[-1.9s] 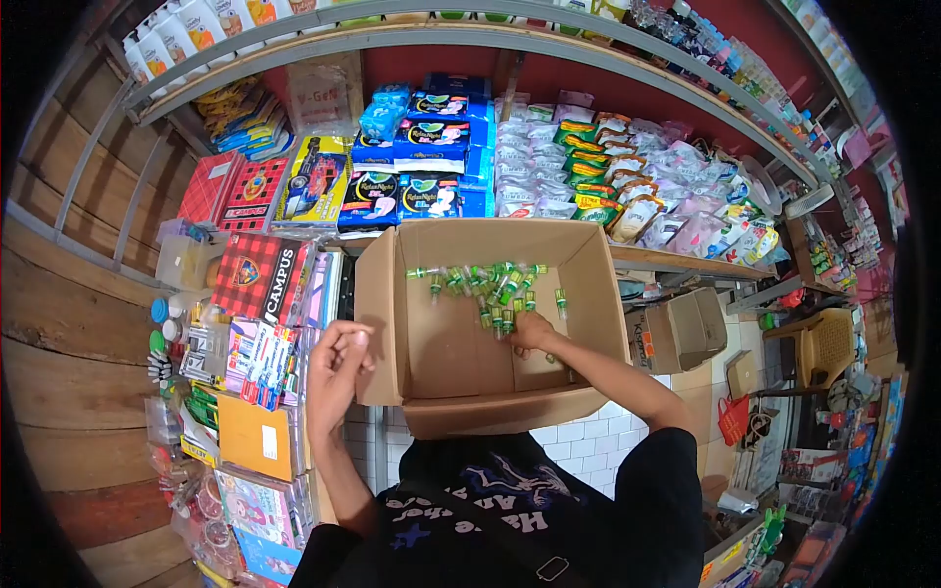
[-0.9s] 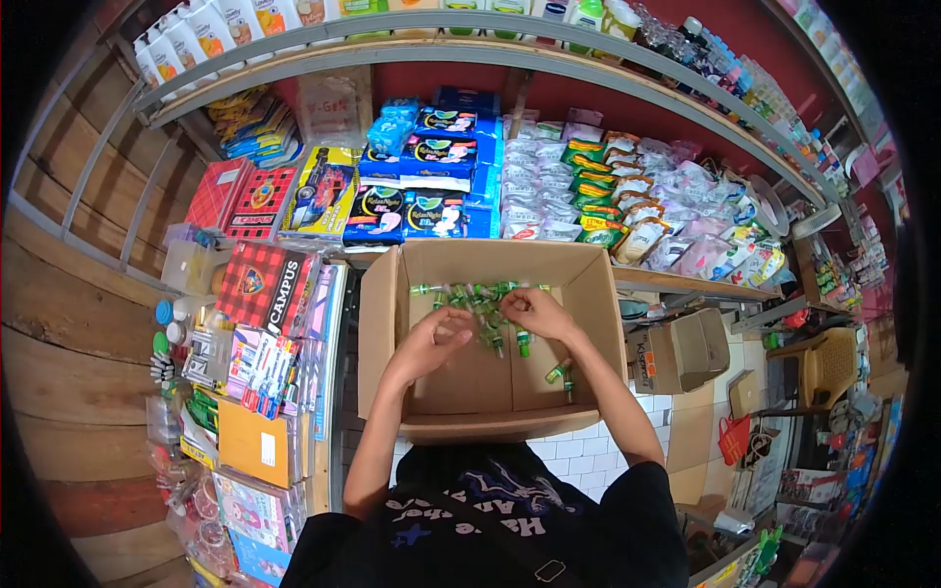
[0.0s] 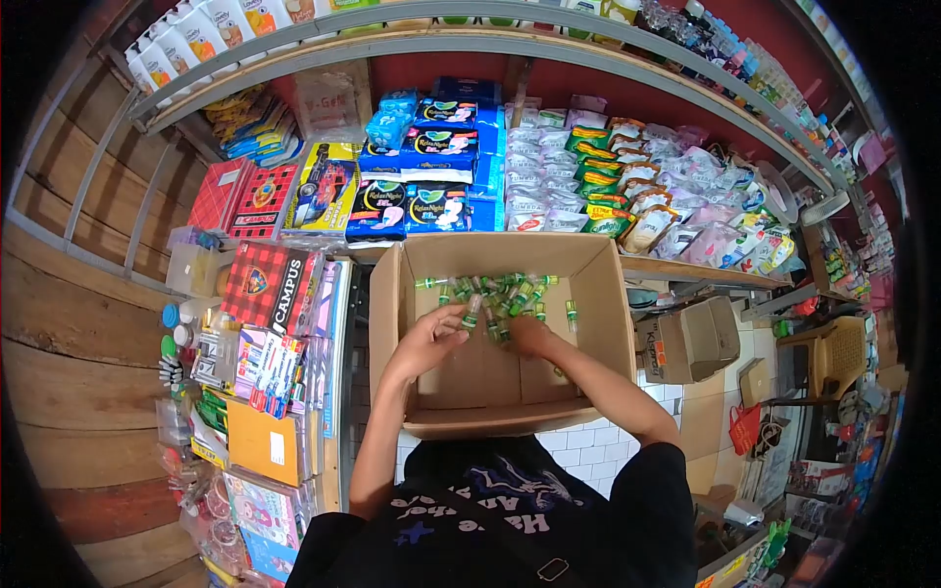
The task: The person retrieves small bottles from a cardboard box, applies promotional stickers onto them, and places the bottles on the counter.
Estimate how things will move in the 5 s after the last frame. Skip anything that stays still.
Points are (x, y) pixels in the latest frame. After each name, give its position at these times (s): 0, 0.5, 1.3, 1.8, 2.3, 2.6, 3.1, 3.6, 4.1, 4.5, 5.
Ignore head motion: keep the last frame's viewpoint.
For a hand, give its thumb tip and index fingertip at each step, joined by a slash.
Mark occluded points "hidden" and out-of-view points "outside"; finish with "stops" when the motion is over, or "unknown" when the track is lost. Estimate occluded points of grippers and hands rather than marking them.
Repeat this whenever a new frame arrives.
small green bottle with clear cap: (472, 312) (471, 310) (468, 308) (467, 306) (461, 325) (456, 340) (444, 358) (457, 412) (464, 512) outside outside
small green bottle with clear cap: (503, 332) (505, 332) (498, 298) (495, 310) (497, 324) (485, 338) (472, 353) (481, 399) (476, 488) (525, 576) outside
left hand: (467, 338)/(467, 309) (468, 336)/(467, 309) (466, 334)/(463, 307) (465, 335)/(462, 305) (459, 355)/(457, 322) (452, 372)/(452, 336) (444, 391)/(439, 354) (471, 437)/(449, 407) (491, 524)/(458, 508) outside outside
right hand: (503, 351)/(517, 339) (507, 347)/(518, 335) (503, 295)/(496, 289) (502, 305)/(489, 292) (503, 338)/(493, 312) (488, 356)/(479, 326) (477, 379)/(467, 340) (500, 423)/(471, 392) (502, 503)/(463, 484) (550, 579)/(515, 578) outside

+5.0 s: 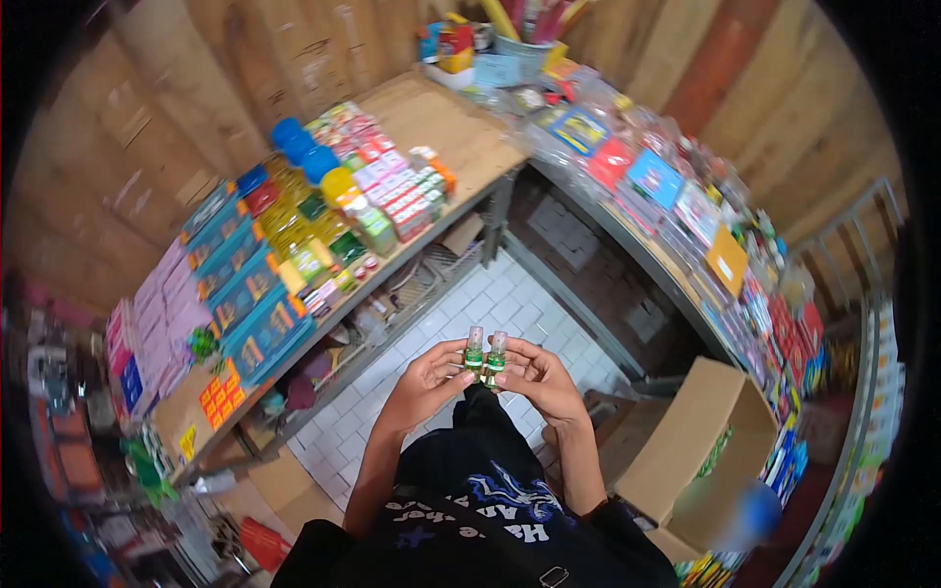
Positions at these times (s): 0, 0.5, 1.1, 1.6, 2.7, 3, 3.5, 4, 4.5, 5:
small green bottle with clear cap: (473, 350) (310, 349) (219, 392) (193, 415) (160, 410) (159, 407) (158, 403) (165, 404) (209, 394) (222, 387)
small green bottle with clear cap: (497, 353) (330, 340) (222, 373) (200, 399) (211, 383) (214, 381) (213, 378) stops
left hand: (473, 380)/(473, 345) (322, 373)/(312, 345) (232, 402)/(223, 391) (201, 423)/(197, 414) (164, 425)/(165, 410) (163, 420)/(164, 406) (162, 416)/(163, 403) (170, 417)/(170, 403) (211, 407)/(212, 393) (229, 404)/(225, 389)
right hand: (499, 377)/(493, 341) (339, 361)/(324, 331) (229, 385)/(213, 365) (206, 409)/(193, 391) (210, 389)/(207, 378) (215, 389)/(213, 378) (212, 385)/(213, 374) (212, 385)/(214, 375) (218, 397)/(220, 396) (223, 396)/(223, 386)

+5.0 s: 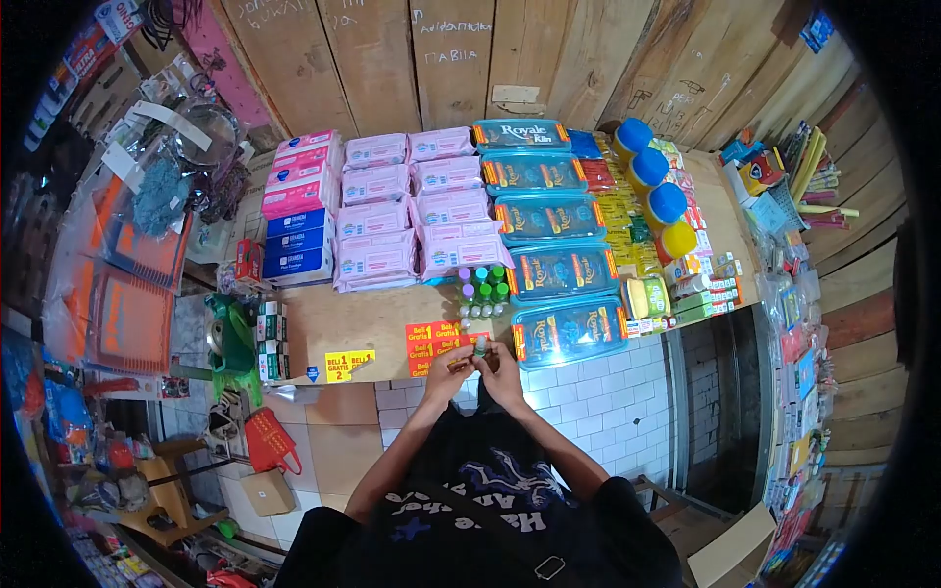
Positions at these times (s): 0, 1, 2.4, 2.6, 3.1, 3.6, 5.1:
small green bottle with clear cap: (481, 347) (477, 329) (477, 319) (477, 319) (477, 319) (477, 319) hidden
left hand: (474, 368)/(472, 347) (473, 360)/(469, 335) (463, 427)/(465, 427) (458, 449)/(456, 449) (450, 456)/(432, 460) (539, 470)/(517, 467) (661, 442)/(653, 439)
right hand: (477, 358)/(482, 347) (477, 337)/(482, 330) (469, 406)/(480, 408) (490, 422)/(498, 421) (527, 460)/(532, 461) (559, 507)/(555, 511) (653, 504)/(645, 505)

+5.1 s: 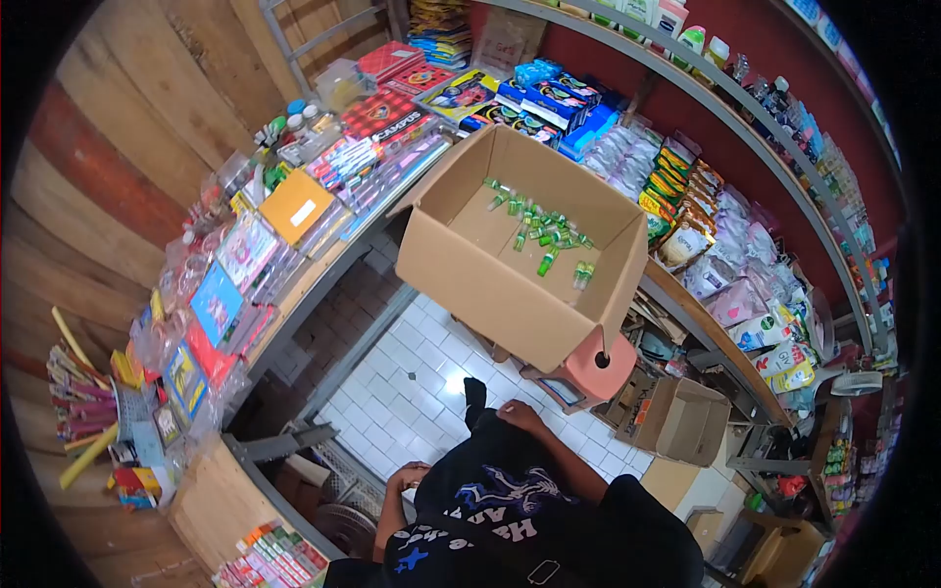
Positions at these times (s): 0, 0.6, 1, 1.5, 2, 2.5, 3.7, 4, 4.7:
small green bottle with clear cap: (497, 200) (497, 200) (497, 200) (498, 198) (496, 205) (485, 184) stops
left hand: (430, 470)/(432, 470) (395, 297)/(406, 308) (409, 183)/(425, 186) (456, 188)/(461, 183) (456, 181)/(460, 179) (469, 175)/(471, 163) (480, 184)/(487, 181) stops
right hand: (493, 414)/(499, 411) (432, 337)/(424, 331) (470, 178)/(468, 188) (498, 196)/(497, 188) (494, 207)/(492, 203) (477, 171)/(485, 171) (515, 238)/(529, 243) (510, 243)/(523, 245) (504, 241)/(518, 240)

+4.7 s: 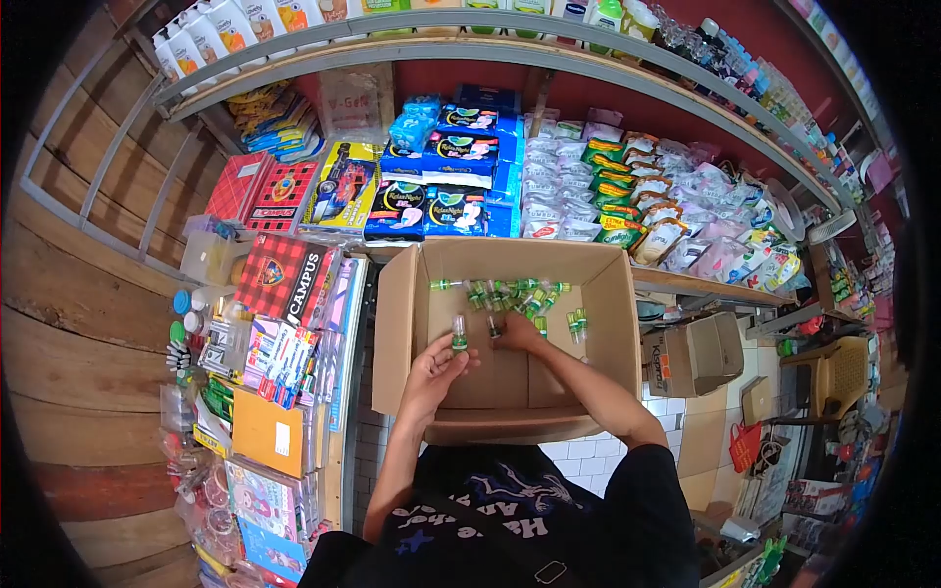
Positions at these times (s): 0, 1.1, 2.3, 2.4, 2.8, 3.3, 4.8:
small green bottle with clear cap: (459, 334) (444, 340) (460, 484) (463, 507) outside outside outside
small green bottle with clear cap: (494, 329) (474, 343) (482, 461) (482, 483) (524, 571) outside outside
left hand: (464, 355)/(465, 336) (452, 361)/(453, 339) (480, 482)/(459, 464) (484, 502)/(461, 486) (534, 576)/(509, 571) outside outside
right hand: (492, 347)/(501, 333) (477, 369)/(478, 348) (501, 477)/(482, 456) (503, 496)/(483, 478) (545, 568)/(524, 562) outside outside

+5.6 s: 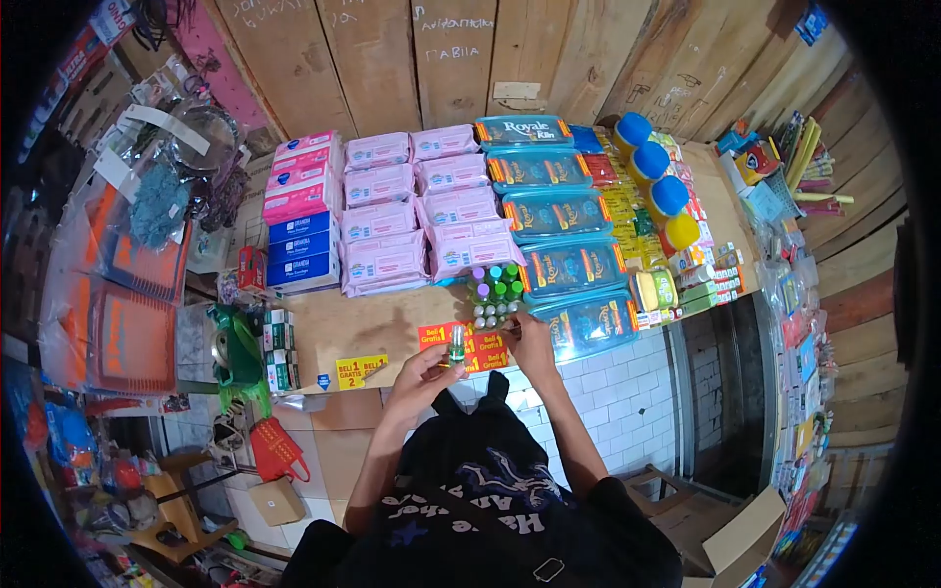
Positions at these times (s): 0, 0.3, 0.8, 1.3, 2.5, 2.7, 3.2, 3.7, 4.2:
small green bottle with clear cap: (457, 345) (460, 339) (478, 338) (493, 341) (518, 324) (518, 324) (522, 320) (532, 313) (532, 313)
left hand: (462, 369)/(462, 348) (465, 362)/(465, 344) (481, 359)/(478, 341) (494, 363)/(492, 345) (518, 359)/(520, 339) (518, 356)/(519, 337) (520, 355)/(518, 335) (472, 339)/(485, 350) (473, 567)/(549, 512)
right hand: (506, 332)/(512, 321) (504, 328)/(511, 317) (504, 329)/(510, 317) (517, 327)/(524, 319) (521, 328)/(520, 316) (521, 329)/(520, 316) (521, 326)/(525, 313) (527, 348)/(547, 352) (527, 402)/(545, 401)

